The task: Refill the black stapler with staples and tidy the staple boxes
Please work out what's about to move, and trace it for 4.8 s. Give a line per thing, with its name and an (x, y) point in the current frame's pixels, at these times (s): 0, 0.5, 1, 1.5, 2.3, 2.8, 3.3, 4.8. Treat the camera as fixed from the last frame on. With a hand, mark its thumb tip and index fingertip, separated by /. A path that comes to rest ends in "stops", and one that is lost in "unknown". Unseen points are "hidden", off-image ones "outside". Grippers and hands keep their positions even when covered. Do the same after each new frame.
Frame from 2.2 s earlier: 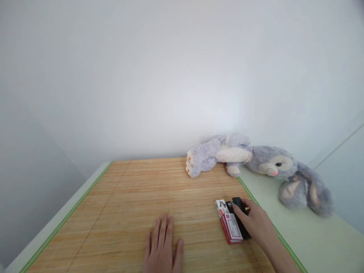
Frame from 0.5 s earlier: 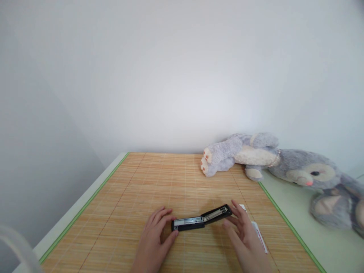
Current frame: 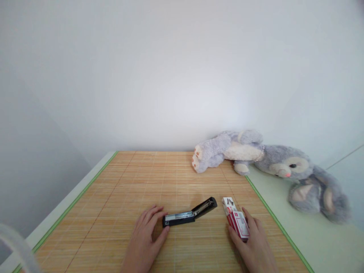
black stapler: (191, 216) (181, 215) (182, 224) (179, 224) (187, 236) hidden hidden (222, 224)
red and grey staple box: (242, 225) (242, 225) (242, 225) (242, 225) (242, 225) (249, 228) (221, 233) (221, 233)
small white staple box: (229, 203) (229, 203) (229, 203) (229, 203) (229, 203) (235, 206) (204, 202) (179, 203)
left hand: (165, 224)/(168, 213) (143, 265)/(122, 238) (163, 233)/(166, 221) (165, 234)/(169, 221) (168, 234)/(173, 223) (243, 223)/(235, 200) (205, 225)/(214, 216) (166, 228)/(160, 212)
right hand: (232, 223)/(242, 207) (184, 220)/(186, 201) (179, 229)/(182, 221) (171, 237)/(173, 229) (190, 249)/(182, 229) unknown

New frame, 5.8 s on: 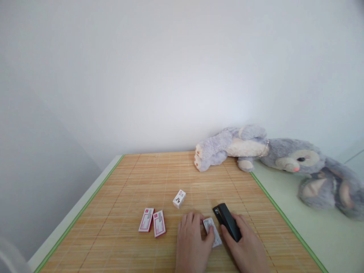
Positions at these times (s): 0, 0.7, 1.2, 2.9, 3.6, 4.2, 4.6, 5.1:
black stapler: (227, 221) (228, 222) (201, 222) (193, 212) stops
red and grey staple box: (212, 231) (189, 227) (184, 254) hidden (191, 244) (183, 244) (181, 244) (180, 245)
left hand: (209, 228)/(207, 225) (183, 240)/(199, 221) (189, 258)/(186, 236) unknown
right hand: (227, 225)/(226, 216) (226, 226)/(226, 216) (203, 227)/(199, 216) (191, 238)/(195, 253) (200, 222)/(203, 232) (180, 210)/(180, 221) (175, 211)/(178, 221) (186, 248)/(182, 249)

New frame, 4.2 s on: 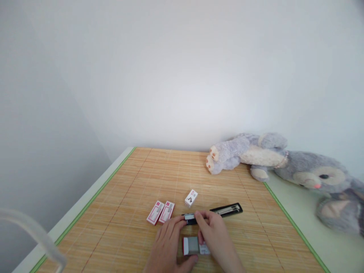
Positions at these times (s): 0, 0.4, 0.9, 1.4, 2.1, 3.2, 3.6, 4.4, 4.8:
black stapler: (213, 213) (213, 213) (213, 213) (213, 213) (213, 213) (194, 216) (215, 208) hidden hidden
red and grey staple box: (196, 246) (193, 245) (193, 246) (194, 247) (204, 246) (166, 242) (150, 240) (166, 248) (170, 243)
left hand: (187, 258)/(187, 225) (188, 258)/(187, 225) (187, 261)/(190, 238) (190, 260)/(190, 241) (202, 267)/(197, 225) unknown
right hand: (194, 211)/(192, 221) (189, 211)/(191, 221) (199, 249)/(196, 250) (203, 253)/(196, 252) (219, 239)/(209, 219) (191, 224)/(197, 215) (209, 207)/(209, 191) (190, 208)/(190, 191) (191, 205)/(190, 190)

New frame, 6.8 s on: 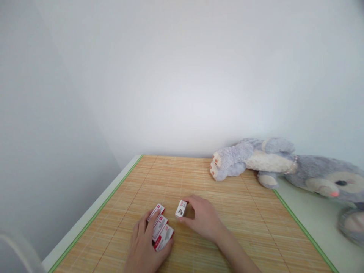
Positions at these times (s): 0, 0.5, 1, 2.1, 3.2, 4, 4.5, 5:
black stapler: hidden hidden hidden hidden hidden (165, 224) (151, 218) (151, 216)
red and grey staple box: (164, 237) (165, 232) (158, 239) (160, 234) (155, 236) hidden hidden hidden
small white staple box: (181, 209) (172, 216) (174, 212) (169, 212) (164, 212) (160, 212) (146, 207) (146, 204)
pink and white staple box: (157, 212) (165, 206) (162, 207) (165, 206) (158, 206) (156, 204) (142, 202) (141, 200)
pink and white staple box: (159, 226) (162, 220) (151, 227) (158, 227) hidden hidden hidden hidden
left hand: (165, 236)/(161, 209) (171, 229)/(168, 204) (162, 231)/(156, 221) (163, 231)/(166, 209) (159, 230)/(160, 210) (154, 226)/(157, 208) (140, 216)/(144, 205) (139, 212)/(143, 205)
right hand: (181, 220)/(182, 203) (173, 230)/(176, 212) (173, 225)/(179, 210) (168, 225)/(172, 210) (158, 218)/(163, 204) (164, 248)/(163, 221) (149, 241)/(151, 220) (148, 240)/(153, 216)

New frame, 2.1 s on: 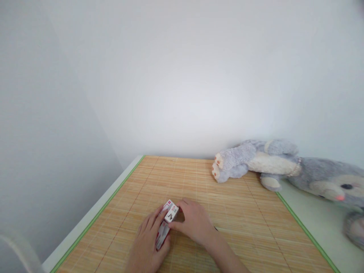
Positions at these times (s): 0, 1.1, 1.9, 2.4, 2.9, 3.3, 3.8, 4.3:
black stapler: hidden hidden (168, 225) (154, 219) stops
red and grey staple box: (163, 235) (158, 236) hidden hidden hidden hidden (145, 224) (143, 226)
small white staple box: (172, 213) (167, 212) (163, 212) (149, 207) (149, 204) stops
pink and white staple box: (167, 206) (160, 206) (158, 205) (145, 202) stops
pink and white staple box: (160, 227) hidden hidden hidden hidden hidden hidden (138, 218)
left hand: (165, 232)/(168, 209) (162, 230)/(162, 211) (156, 227)/(159, 208) (142, 216)/(146, 205) (142, 212)/(146, 205) (141, 212)/(145, 205) (141, 211)/(144, 205) (135, 215)/(136, 205)
right hand: (170, 226)/(175, 211) (160, 218)/(166, 205) (167, 249)/(166, 221) (151, 242)/(153, 220) (151, 240)/(155, 217) (152, 239)/(155, 217) (152, 240)/(157, 215) (159, 242)/(162, 217)

